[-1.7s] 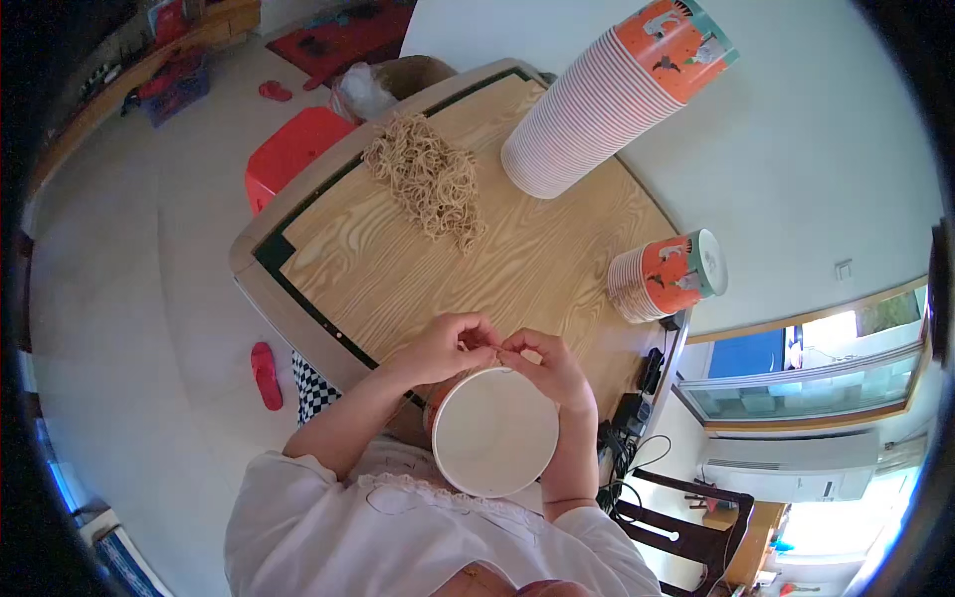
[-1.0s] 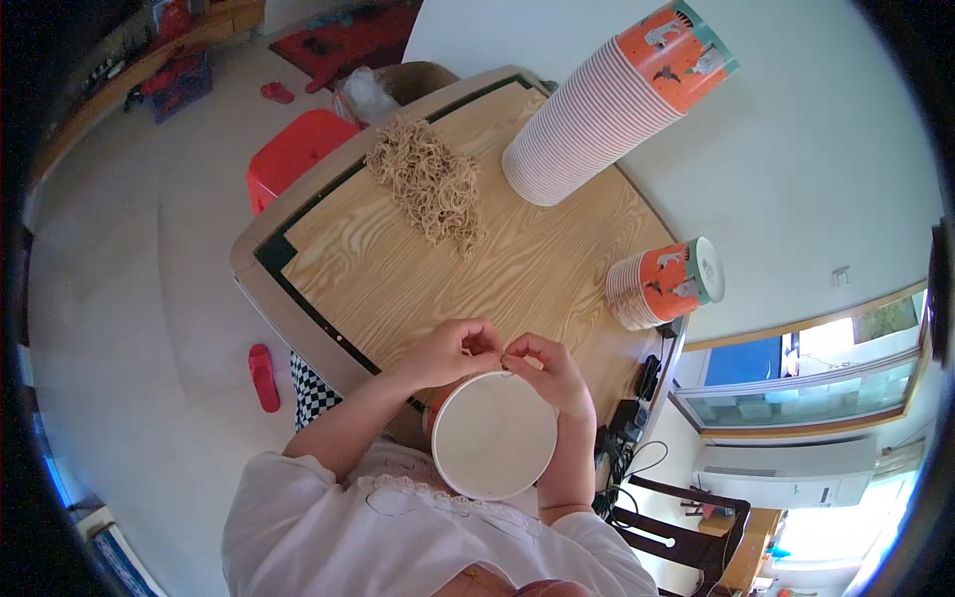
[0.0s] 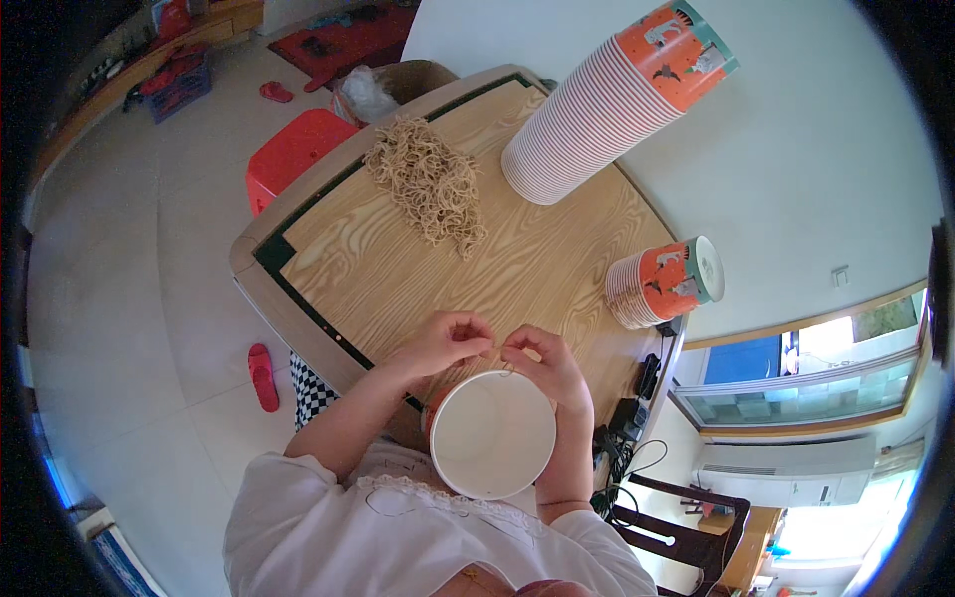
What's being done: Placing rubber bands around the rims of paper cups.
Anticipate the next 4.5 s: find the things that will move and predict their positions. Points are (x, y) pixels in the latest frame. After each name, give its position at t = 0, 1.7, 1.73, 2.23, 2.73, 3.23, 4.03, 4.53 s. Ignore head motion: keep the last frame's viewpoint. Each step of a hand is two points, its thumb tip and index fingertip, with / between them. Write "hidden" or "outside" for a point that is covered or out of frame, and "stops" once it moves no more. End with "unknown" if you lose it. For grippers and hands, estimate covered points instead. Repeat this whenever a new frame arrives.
orange printed paper cup: (489, 431) (488, 430) (489, 430) (489, 429) (487, 436) (506, 389) (513, 371) (513, 371)
tan twine string: (494, 355) (493, 347) (494, 347) (493, 349) (489, 358) (463, 296) (508, 365) (482, 374)
left hand: (491, 348)/(491, 344) (485, 339)/(485, 338) (486, 339)/(486, 338) (492, 334)/(489, 335) (487, 330)/(483, 329) (454, 287)/(461, 291) (496, 348)/(493, 344) (491, 346)/(488, 341)
right hand: (505, 354)/(504, 352) (498, 347)/(499, 337) (498, 347)/(498, 337) (499, 356)/(500, 349) (506, 378)/(503, 373) (548, 344)/(542, 336) (516, 394)/(530, 370) (542, 353)/(545, 345)

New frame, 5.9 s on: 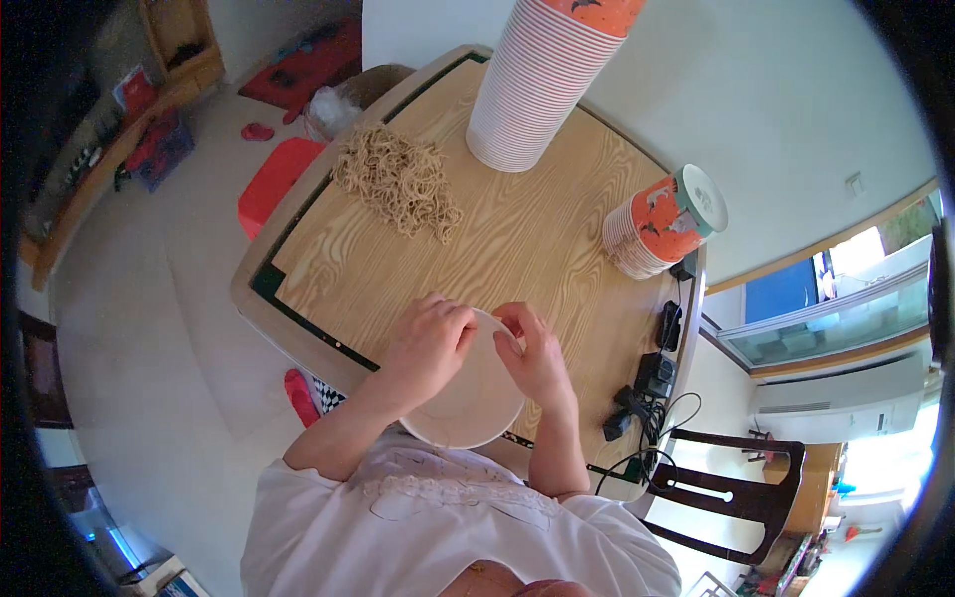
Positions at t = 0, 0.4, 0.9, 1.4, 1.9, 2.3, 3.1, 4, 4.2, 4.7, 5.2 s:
orange printed paper cup: (461, 382) (460, 383) (460, 382) (465, 383) (464, 384) (459, 380) (460, 382) (464, 381) (463, 378) (484, 396) (490, 403)
tan twine string: (443, 406) (443, 407) (441, 402) (460, 385) (450, 389) (450, 387) (448, 392) (450, 388) (452, 375) (472, 397) (487, 401)
right hand: (502, 335)/(505, 314) (501, 335)/(501, 316) (503, 330)/(501, 314) (502, 343)/(509, 320) (507, 325)/(508, 321) (502, 310)/(499, 307) (495, 321)/(485, 312) (517, 310)/(511, 311) stops

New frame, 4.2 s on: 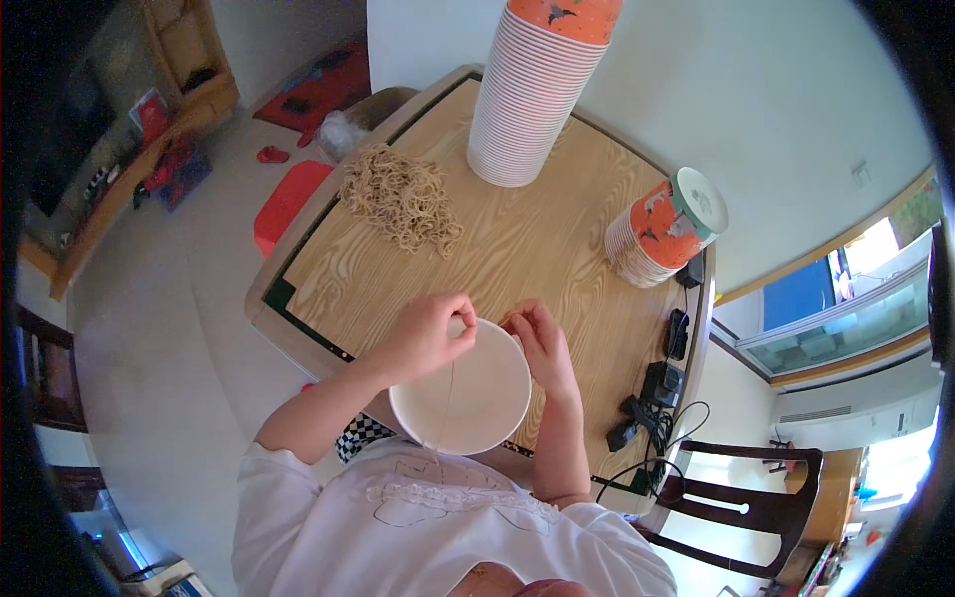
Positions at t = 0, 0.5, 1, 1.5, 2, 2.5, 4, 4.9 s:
orange printed paper cup: (461, 387) (482, 405) (488, 411) (500, 414) (495, 424) (494, 423) stops
tan twine string: (451, 384) (471, 405) (485, 409) (499, 412) (491, 423) (479, 423) (483, 410) (480, 413)
left hand: (470, 333)/(464, 325) (471, 348)/(464, 342) (466, 327)/(468, 332) (498, 340)/(506, 334) (501, 355)/(507, 354) (487, 357)/(483, 358) (495, 335)/(506, 338) (493, 332)/(501, 330)
right hand: (516, 317)/(511, 318) (506, 320)/(506, 322) (513, 317)/(508, 320) (522, 320)/(521, 320) (509, 331)/(500, 326) (509, 327)/(510, 326) (515, 341)/(514, 332) (512, 339)/(501, 348)

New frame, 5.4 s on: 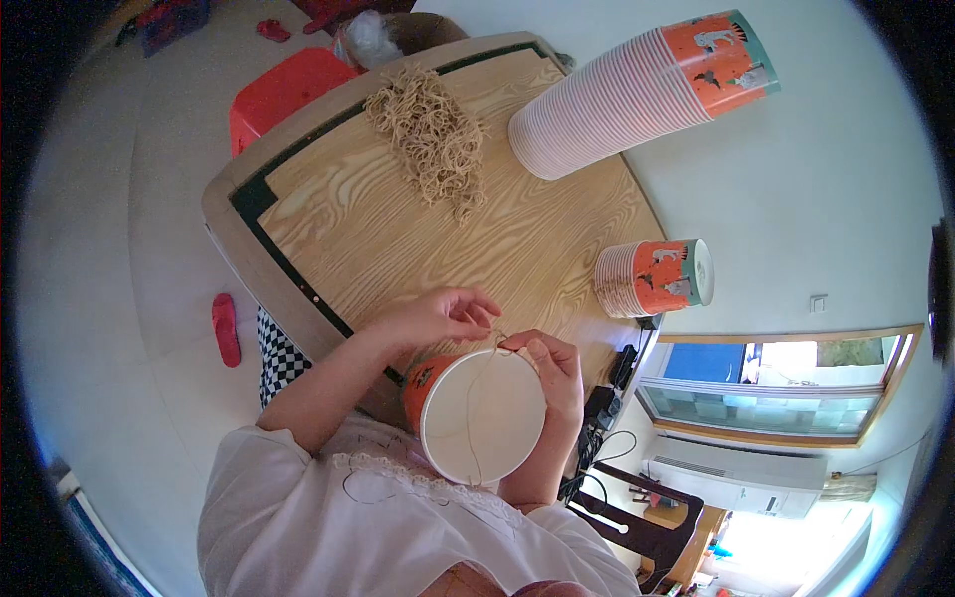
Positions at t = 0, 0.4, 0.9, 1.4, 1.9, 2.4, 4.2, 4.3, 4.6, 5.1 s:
left hand: (487, 333)/(494, 320) (498, 346)/(506, 334) (491, 339)/(497, 331) (494, 336)/(491, 336) (502, 336)/(497, 335) (505, 340)/(499, 335) (494, 331)/(498, 323) (494, 330)/(498, 322) stops
right hand: (529, 341)/(509, 347) (526, 341)/(515, 341) (505, 338)/(514, 322) (514, 338)/(522, 326) (515, 332)/(515, 330) (516, 332)/(514, 328) (508, 338)/(512, 328) (506, 336)/(512, 326) (496, 336)/(504, 327) (496, 348)/(502, 346)

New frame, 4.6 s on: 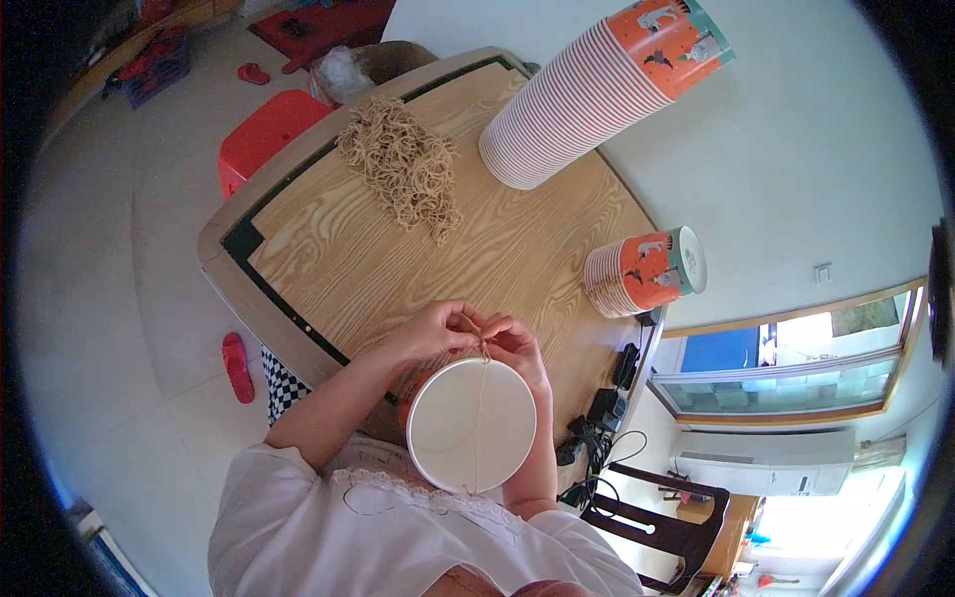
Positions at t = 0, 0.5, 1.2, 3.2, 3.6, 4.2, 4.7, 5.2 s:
orange printed paper cup: (469, 421) (468, 422) (467, 423) (447, 348) (460, 369) (464, 292) (474, 294) (539, 261)
tan twine string: (480, 410) (480, 412) (473, 411) (516, 299) (539, 321) (513, 357) (520, 364) (567, 270)
left hand: (476, 344)/(482, 327) (475, 339)/(478, 324) (472, 329)/(473, 314) (396, 314)/(393, 300) (416, 323)/(421, 302) (401, 277)/(399, 250) (413, 285)/(412, 255) (480, 319)/(488, 272)
right hand: (482, 348)/(489, 338) (484, 360)/(489, 357) (486, 337)/(482, 351) (515, 359)/(515, 346) (511, 337)/(512, 320) (528, 349)/(520, 348) (542, 337)/(525, 321) (569, 334)/(590, 285)

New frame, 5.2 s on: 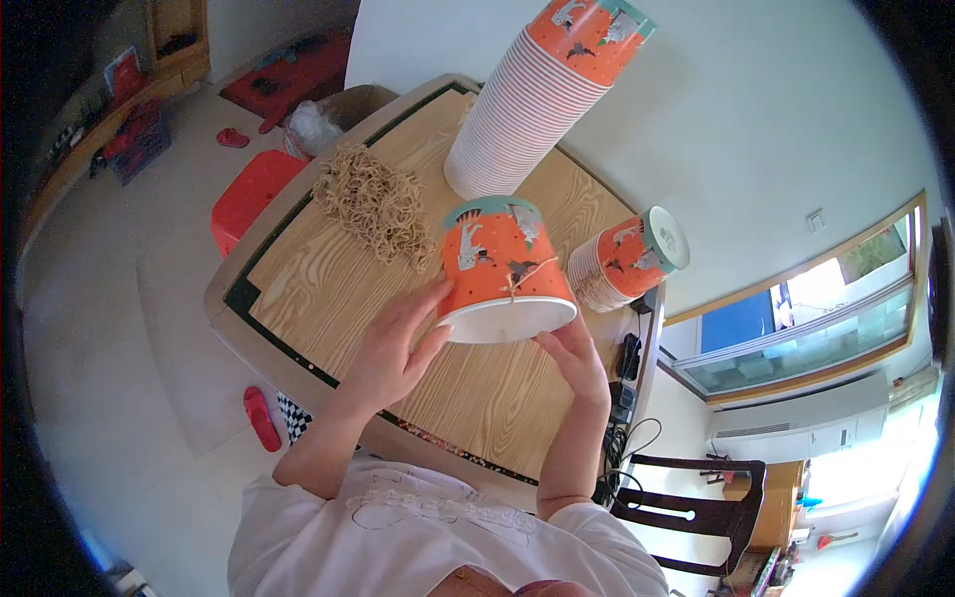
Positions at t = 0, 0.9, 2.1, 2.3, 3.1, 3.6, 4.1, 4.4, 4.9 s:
orange printed paper cup: (503, 270) (687, 222) (643, 249) stops
orange printed paper cup: (589, 34) (589, 34) (589, 34) (589, 34) outside (478, 288) (470, 347) (468, 346) (465, 341)
tan twine string: hidden hidden hidden hidden hidden hidden hidden (390, 257) (390, 160)
left hand: (449, 332)/(448, 288) (648, 230)/(661, 196) (568, 153)/(587, 128) (558, 113)/(574, 89) (570, 118)/(575, 98) (401, 288)/(407, 252) (381, 301)/(385, 296) (397, 262)/(376, 265) (374, 131)/(369, 135)
right hand: (544, 333)/(560, 284) (683, 276)/(707, 253) (715, 200)/(722, 172) (667, 68)/(678, 40) outside (570, 250)/(563, 238) (511, 335)/(499, 326) stops

